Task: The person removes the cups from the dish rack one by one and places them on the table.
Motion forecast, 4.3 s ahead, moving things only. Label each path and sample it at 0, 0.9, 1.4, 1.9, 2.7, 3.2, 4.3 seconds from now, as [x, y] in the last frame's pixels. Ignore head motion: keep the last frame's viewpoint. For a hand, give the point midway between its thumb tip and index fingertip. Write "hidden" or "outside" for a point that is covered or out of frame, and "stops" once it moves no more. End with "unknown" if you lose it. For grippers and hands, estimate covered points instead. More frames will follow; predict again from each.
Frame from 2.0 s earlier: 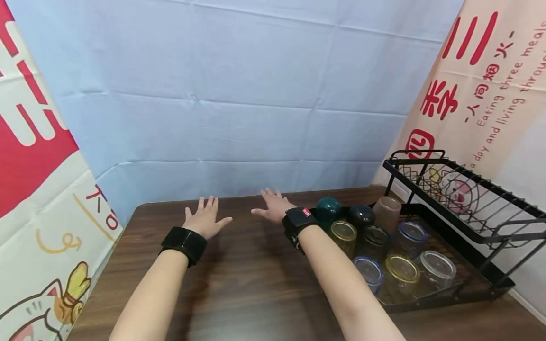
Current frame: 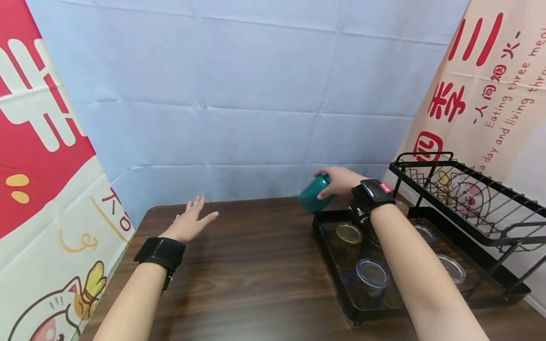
teal cup: [315, 193] [246, 197] [237, 198] [201, 225] [189, 235] [191, 234] [187, 231]
yellow transparent cup: [346, 243] [346, 243] [346, 243] [346, 243] [342, 238] [343, 238] [333, 205]
left hand: [217, 204] [237, 192] [231, 191] [204, 216] [194, 225] [196, 226] [238, 197]
right hand: [321, 186] [262, 193] [265, 197] [326, 217] [346, 239] [345, 239] [341, 202]

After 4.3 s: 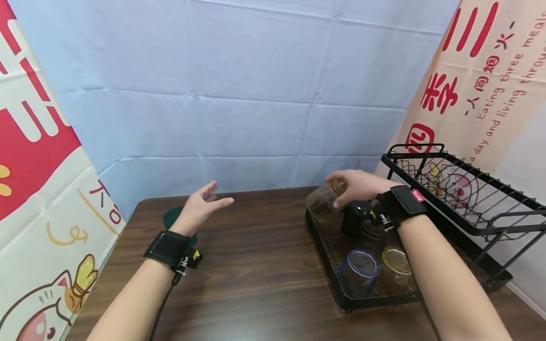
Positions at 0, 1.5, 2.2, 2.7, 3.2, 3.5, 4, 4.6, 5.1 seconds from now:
yellow transparent cup: [325, 198] [233, 209] [229, 220] [227, 223] [226, 225] [222, 219] stops
blue transparent cup: [358, 273] [358, 273] [358, 273] [358, 273] [358, 274] [357, 277] [354, 243] [284, 185] [279, 192]
left hand: [229, 189] [234, 197] [233, 209] [230, 213] [231, 211] [234, 203] [245, 193] [272, 189] [273, 186]
right hand: [333, 195] [308, 207] [339, 231] [350, 252] [357, 274] [360, 278] [357, 243] [293, 187] [286, 195]

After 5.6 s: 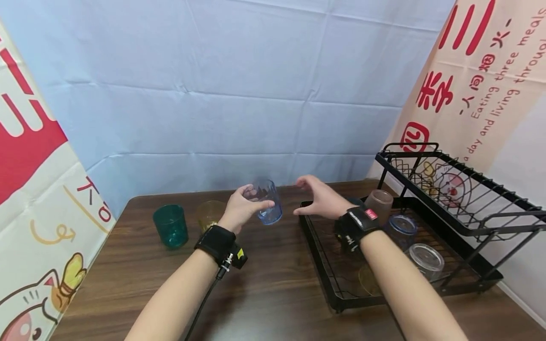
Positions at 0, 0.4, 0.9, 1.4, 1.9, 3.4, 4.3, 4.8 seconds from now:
blue transparent cup: [268, 202] [261, 219] [261, 217] [260, 216] [253, 219] stops
black cup: [350, 215] [350, 215] [350, 215] [341, 213] [343, 214] [272, 166] [206, 195] [147, 250]
left hand: [269, 194] [267, 210] [267, 211] [265, 212] [264, 210] [268, 184] [219, 193] [167, 244]
right hand: [301, 198] [339, 191] [343, 202] [345, 208] [348, 212] [290, 170] [304, 187] [349, 213]

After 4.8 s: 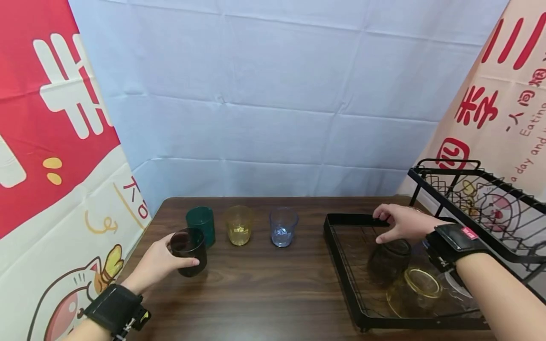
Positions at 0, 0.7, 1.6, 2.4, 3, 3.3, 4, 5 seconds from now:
smoky gray transparent cup: [389, 260] [384, 260] [386, 260] [319, 193] [287, 199] [282, 207] [249, 246] [241, 257]
left hand: [200, 247] [196, 256] [182, 237] [279, 210] [278, 196] [274, 204] [250, 241] [242, 254]
right hand: [380, 228] [386, 250] [393, 250] [332, 193] [301, 205] [304, 219] [398, 257] [412, 288]

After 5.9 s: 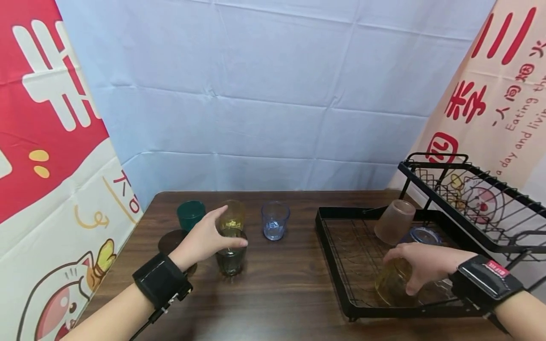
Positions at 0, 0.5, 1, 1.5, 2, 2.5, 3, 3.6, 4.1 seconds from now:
yellow transparent cup: [396, 280] [336, 209] [294, 203] [293, 224] [293, 257] [290, 256] stops
left hand: [242, 222] [280, 205] [285, 195] [294, 215] [299, 251] [295, 251] [293, 252] [293, 247] [291, 231]
right hand: [400, 274] [343, 205] [304, 205] [332, 215] [381, 205] [390, 205] [393, 207] [399, 214] [396, 213]

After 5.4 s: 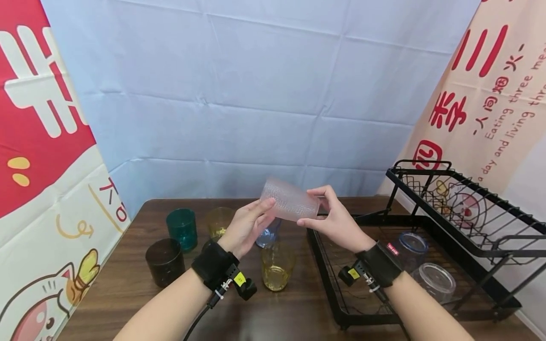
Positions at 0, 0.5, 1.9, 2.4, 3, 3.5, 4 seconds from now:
frosted pink cup: [289, 201] [260, 204] [143, 301] [142, 301] [140, 312] [140, 312] hidden
blue transparent cup: hidden hidden hidden hidden [390, 244] [342, 217] [273, 199]
left hand: [276, 199] [248, 198] [147, 295] [145, 285] [190, 222] [246, 206] [269, 199]
right hand: [310, 208] [346, 216] unknown

